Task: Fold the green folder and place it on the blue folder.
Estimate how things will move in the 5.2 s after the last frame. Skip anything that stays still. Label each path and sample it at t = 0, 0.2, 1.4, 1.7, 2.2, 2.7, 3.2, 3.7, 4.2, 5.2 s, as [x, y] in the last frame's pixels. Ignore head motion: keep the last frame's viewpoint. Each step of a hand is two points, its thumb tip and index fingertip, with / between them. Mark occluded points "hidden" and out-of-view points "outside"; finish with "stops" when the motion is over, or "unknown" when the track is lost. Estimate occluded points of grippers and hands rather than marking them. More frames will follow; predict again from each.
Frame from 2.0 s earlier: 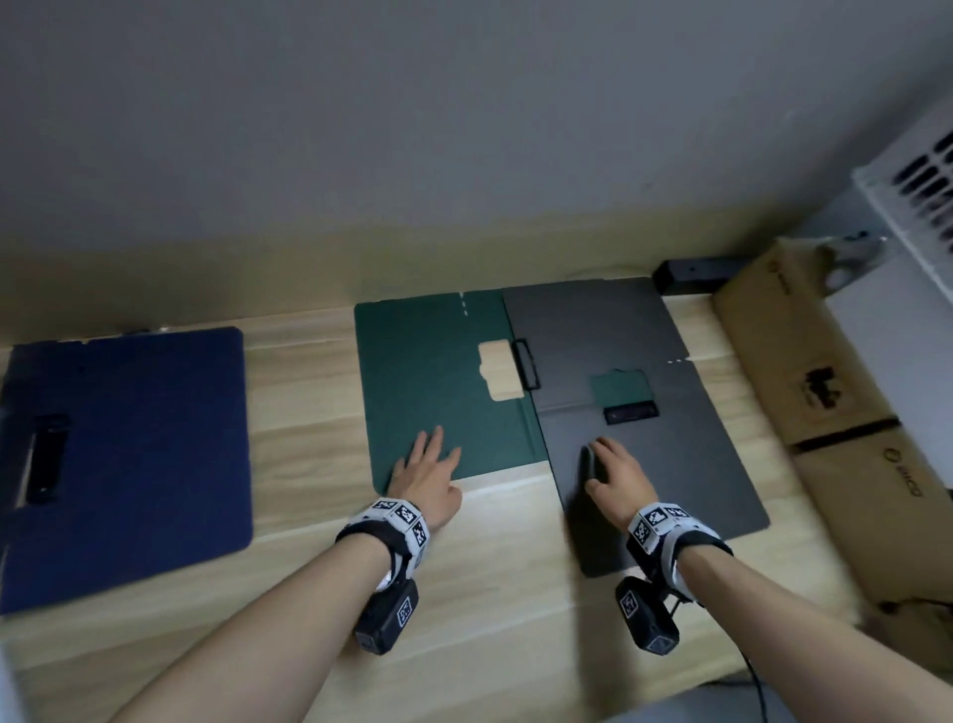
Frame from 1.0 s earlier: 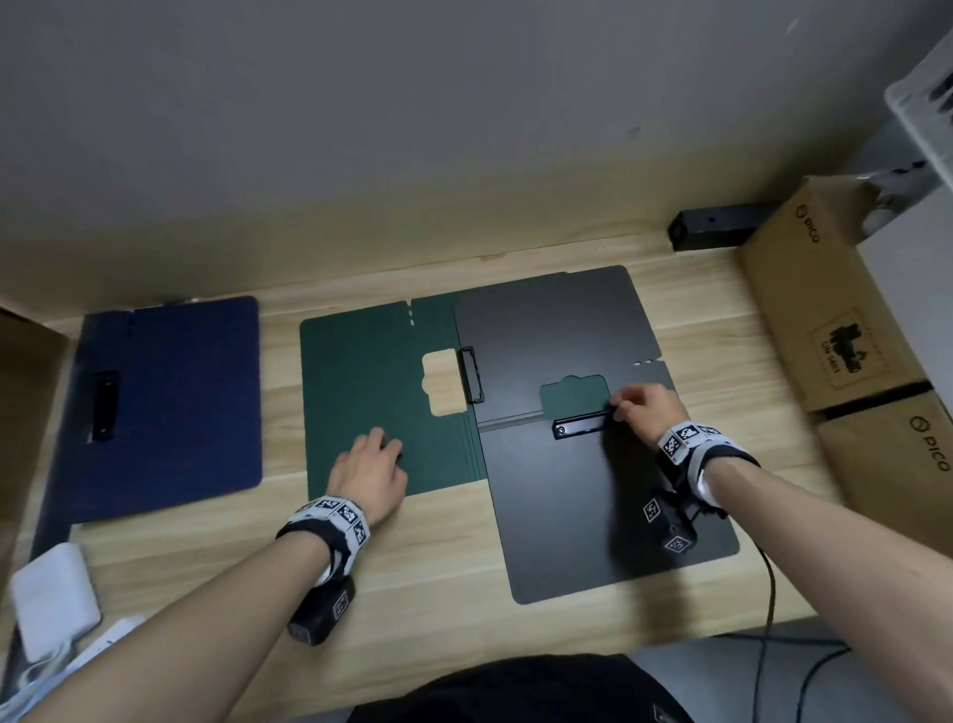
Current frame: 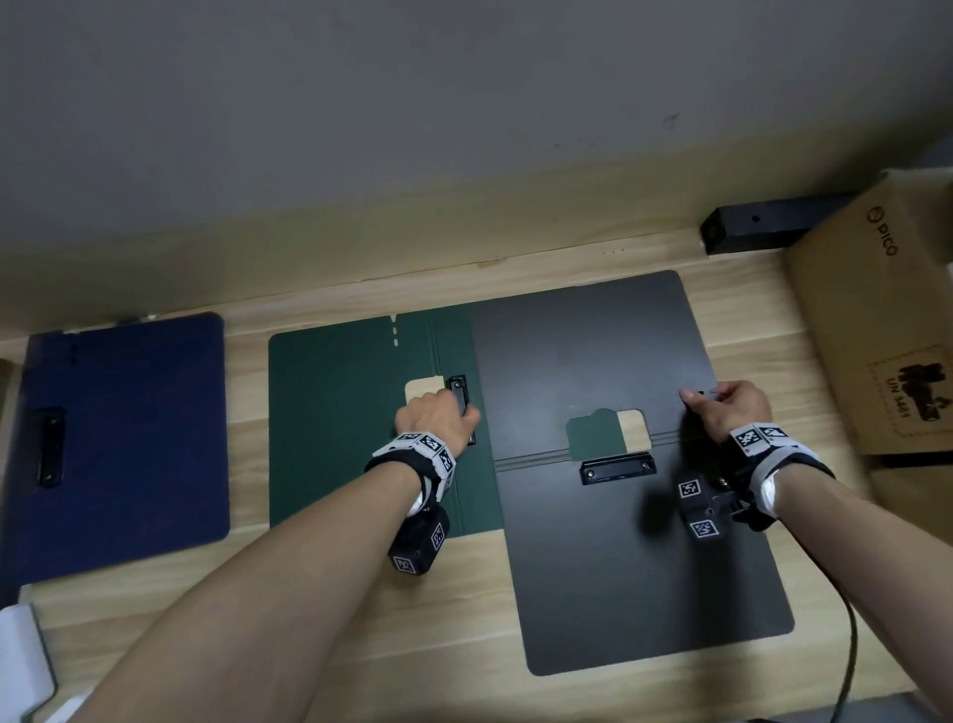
green folder: [380, 422] [389, 424] [329, 462] [283, 476] [254, 534] [332, 497] [356, 461] [248, 414] [131, 434] [129, 439]
gray folder: [618, 459] [639, 450] [642, 425] stops
left hand: [467, 406]/[446, 417] [464, 405]/[439, 418] [287, 486]/[267, 482] [189, 480]/[154, 475] [150, 503]/[121, 500] [312, 491]/[314, 483] [305, 502]/[296, 484] [186, 475]/[169, 451] [65, 493]/[41, 474] [100, 464]/[51, 423]
right hand: [680, 391]/[705, 398] [704, 390]/[733, 393] [463, 507]/[466, 428] [472, 503]/[476, 434] [416, 467]/[427, 433] [446, 420]/[446, 431] [435, 468]/[453, 461] [327, 447]/[372, 423] [211, 446]/[249, 419] [294, 443]/[314, 408]

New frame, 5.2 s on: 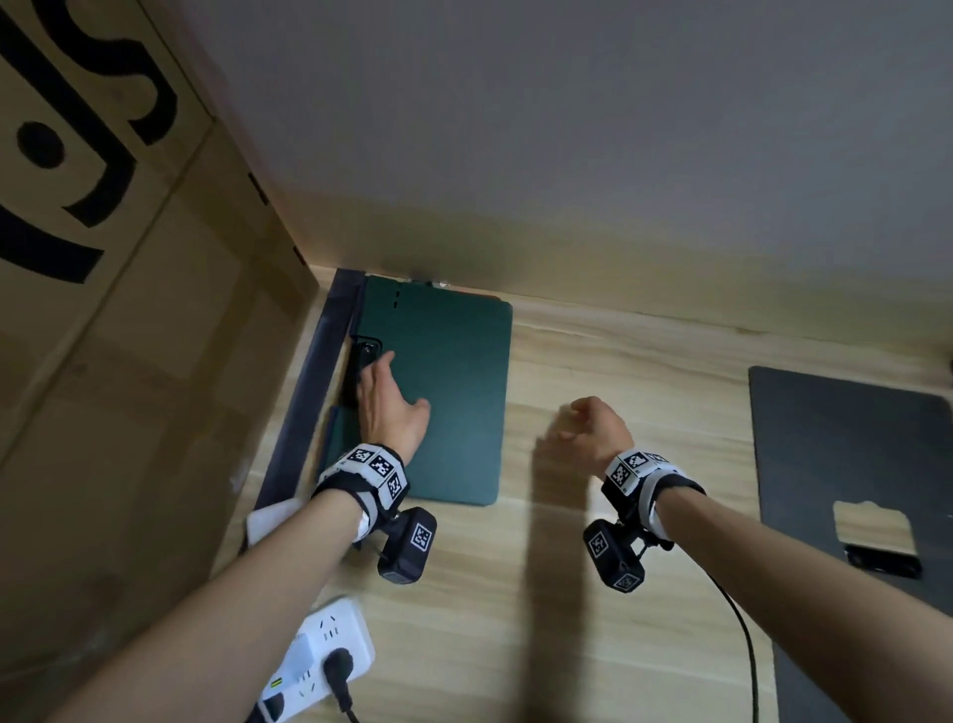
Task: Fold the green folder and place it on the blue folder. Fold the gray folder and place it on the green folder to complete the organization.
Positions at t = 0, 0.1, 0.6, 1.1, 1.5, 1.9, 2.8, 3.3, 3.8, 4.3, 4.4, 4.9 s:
green folder: [432, 388] [419, 397] [419, 397] [419, 397] [419, 397] [419, 397] [419, 397] [419, 397] [419, 397] [492, 380] [507, 377] [579, 361]
gray folder: [861, 522] [861, 522] [854, 545] [736, 522] [720, 530] [683, 498] [749, 515] [670, 479] [466, 410] [422, 399] [422, 399] [499, 427]
left hand: [414, 402]/[384, 355] [468, 405]/[444, 359] [669, 493]/[660, 452] [660, 505]/[647, 464] [605, 521]/[552, 483] [590, 497]/[561, 482] [727, 526]/[689, 500] [657, 486]/[619, 456] [415, 416]/[383, 391] [369, 408]/[320, 375] [377, 409]/[335, 385] [459, 439]/[404, 410]
right hand: [553, 435]/[569, 409] [608, 452]/[626, 427] [812, 574]/[839, 541] [763, 605]/[741, 550] [784, 597]/[769, 534] [727, 544]/[730, 485] [850, 555]/[842, 537] [739, 529]/[748, 511] [527, 429]/[546, 412] [465, 422]/[487, 401] [469, 423]/[497, 392] [550, 446]/[568, 445]

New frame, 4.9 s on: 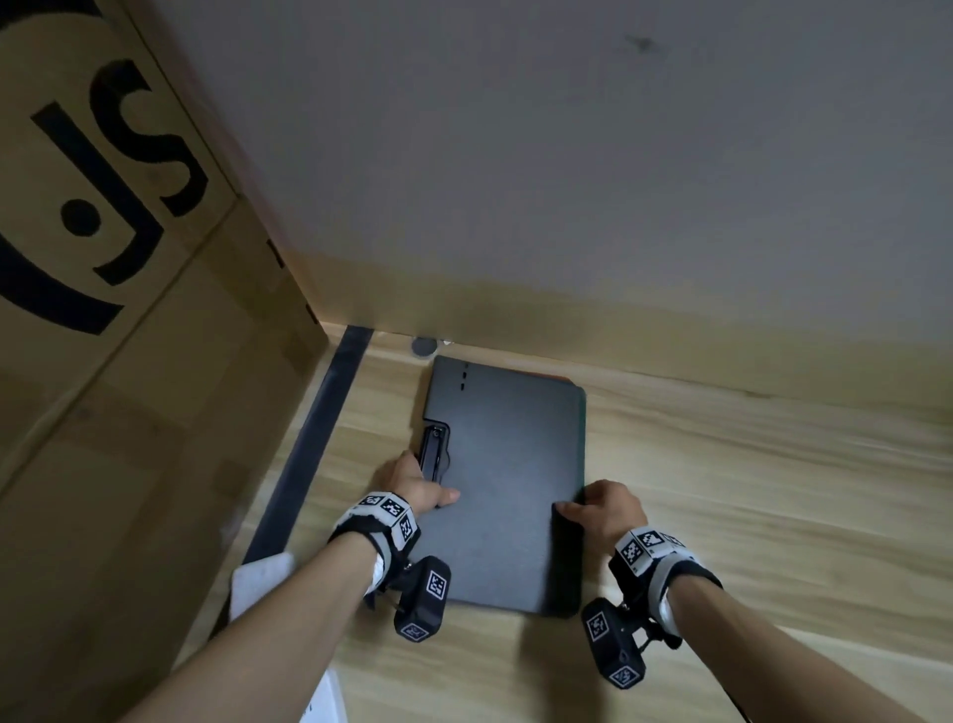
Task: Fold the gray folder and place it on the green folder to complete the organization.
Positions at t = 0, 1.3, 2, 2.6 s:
green folder: [581, 417] hidden [590, 379] hidden
gray folder: [502, 484] [582, 414] [586, 447] [426, 445]
blue folder: hidden [590, 278] [592, 363] hidden
left hand: [457, 494]/[404, 462] [533, 431]/[497, 404] [532, 464]/[504, 397] [381, 408]/[372, 406]
right hand: [551, 506]/[571, 507] [628, 461]/[650, 416] [636, 466]/[649, 436] [473, 442]/[502, 443]

